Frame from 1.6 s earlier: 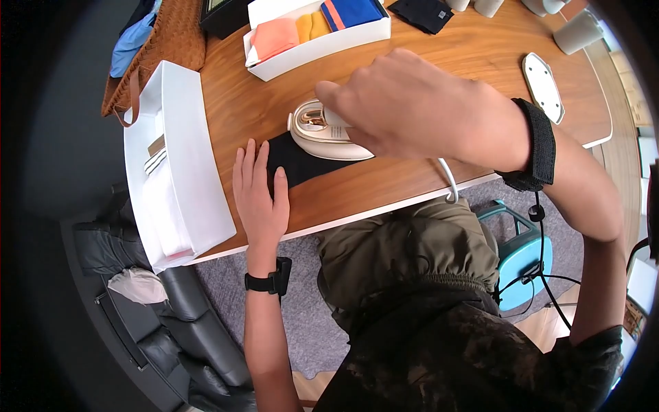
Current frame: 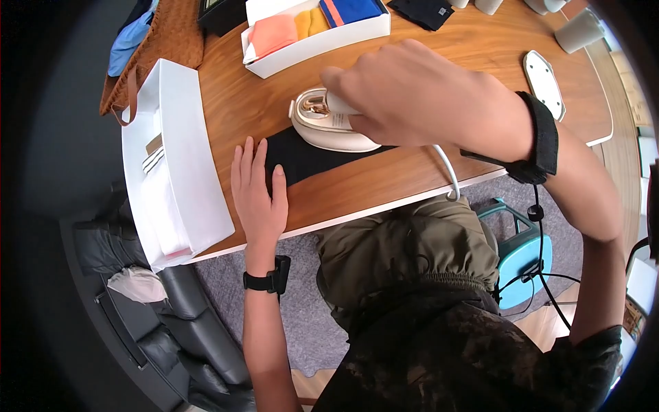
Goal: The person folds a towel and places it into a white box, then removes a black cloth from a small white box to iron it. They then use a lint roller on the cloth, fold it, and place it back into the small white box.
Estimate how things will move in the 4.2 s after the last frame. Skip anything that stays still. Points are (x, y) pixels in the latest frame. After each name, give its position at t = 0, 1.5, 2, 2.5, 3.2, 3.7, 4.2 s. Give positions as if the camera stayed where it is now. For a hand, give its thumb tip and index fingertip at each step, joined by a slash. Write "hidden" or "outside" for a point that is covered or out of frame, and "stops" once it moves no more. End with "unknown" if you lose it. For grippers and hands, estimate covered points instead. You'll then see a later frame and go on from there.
right hand: (363, 111)/(354, 85) (364, 118)/(359, 89) (360, 104)/(364, 87) (359, 104)/(358, 82) (364, 117)/(355, 88) (367, 116)/(355, 85) (368, 125)/(361, 96)

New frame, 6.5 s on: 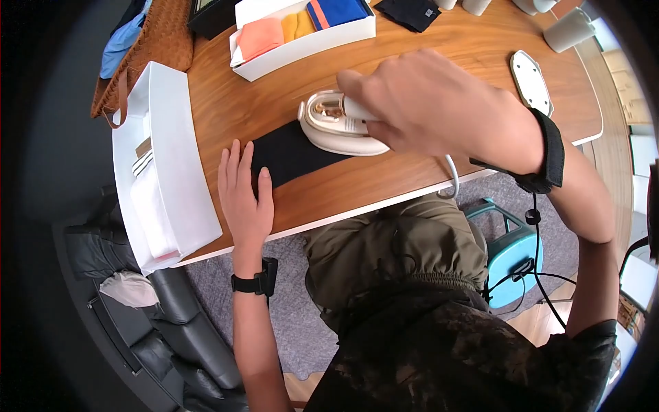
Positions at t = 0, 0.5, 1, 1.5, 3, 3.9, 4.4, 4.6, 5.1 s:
cream handheld iron: (343, 124) (346, 132) (349, 108) (351, 104) (355, 103) (360, 97) (364, 107) (368, 103) (374, 104)
right hand: (377, 115)/(376, 91) (382, 120)/(380, 99) (379, 100)/(380, 79) (383, 99)/(382, 75) (387, 96)/(386, 72) (387, 89)/(390, 66) (396, 100)/(396, 74) (403, 96)/(402, 73) (409, 98)/(410, 72)

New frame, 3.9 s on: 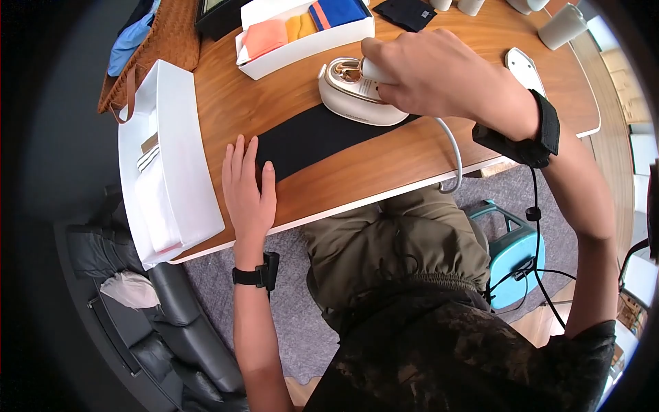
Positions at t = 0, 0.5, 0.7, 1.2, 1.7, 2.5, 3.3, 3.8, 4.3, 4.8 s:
cream handheld iron: (361, 92) (366, 101) (369, 98) (375, 98) (378, 99) (389, 96) (413, 91) (434, 85) (440, 86) (432, 81)
right hand: (387, 84)/(389, 62) (395, 93)/(396, 70) (403, 90)/(401, 69) (407, 92)/(408, 67) (416, 98)/(419, 75) (423, 102)/(433, 76) (444, 97)/(454, 74) (464, 94)/(475, 73) (471, 92)/(478, 69) (459, 84)/(467, 60)

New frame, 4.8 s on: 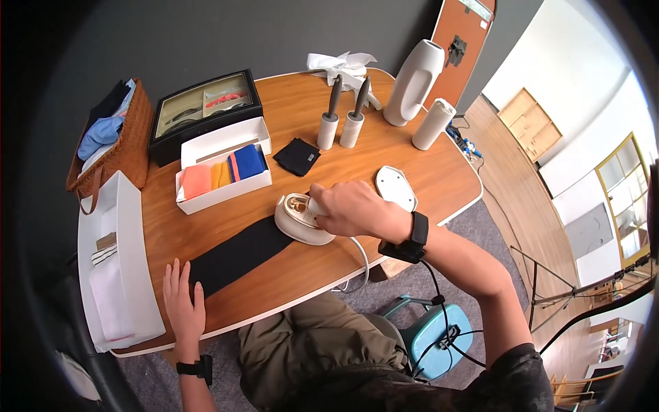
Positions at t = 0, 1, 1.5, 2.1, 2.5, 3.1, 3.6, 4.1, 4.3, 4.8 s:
cream handheld iron: (304, 218) (301, 208) (299, 206) (308, 200) (296, 218) (238, 249) (237, 248) (241, 243) (245, 242) (253, 236)
right hand: (322, 216)/(328, 196) (320, 207)/(322, 188) (318, 204)/(321, 185) (325, 196)/(332, 181) (312, 222)/(320, 200) (256, 250)/(263, 228) (252, 250)/(257, 228) (258, 243)/(265, 224) (262, 241)/(270, 221) (268, 234)/(277, 214)

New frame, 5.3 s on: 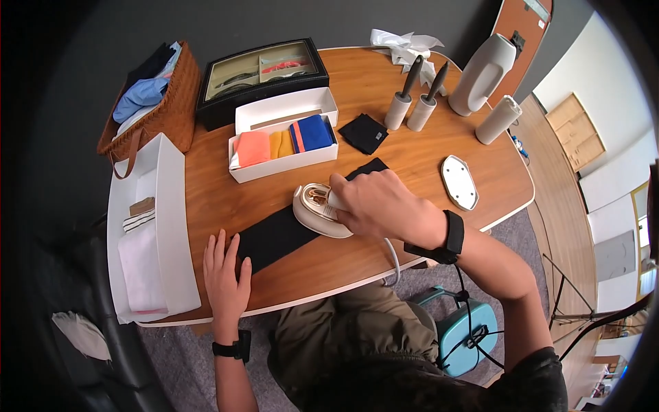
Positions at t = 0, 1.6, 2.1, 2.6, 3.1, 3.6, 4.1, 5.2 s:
cream handheld iron: (322, 210) (301, 224) (300, 219) (299, 229) (300, 222) (301, 218) (299, 214) (304, 223)
right hand: (345, 212)/(351, 190) (317, 226)/(323, 203) (315, 221)/(321, 197) (317, 231)/(321, 206) (318, 223)/(322, 199) (321, 220)/(324, 196) (318, 217)/(322, 194) (323, 221)/(322, 201)

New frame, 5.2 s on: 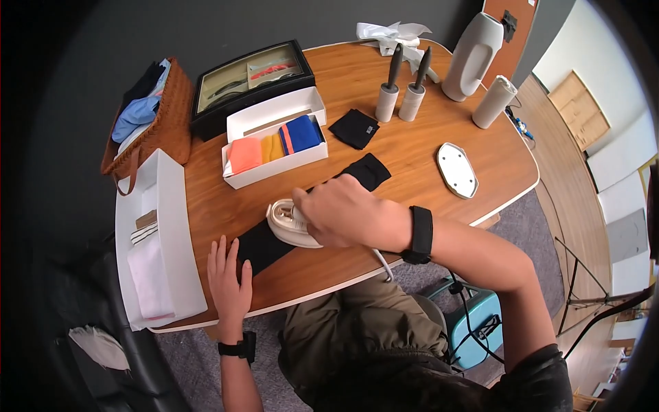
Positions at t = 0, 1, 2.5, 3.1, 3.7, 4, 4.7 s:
cream handheld iron: (295, 224) (306, 212) (327, 206) (334, 200) stops
right hand: (313, 221)/(311, 200) (326, 212)/(329, 190) (351, 203)/(353, 184) (354, 200)/(362, 179) unknown

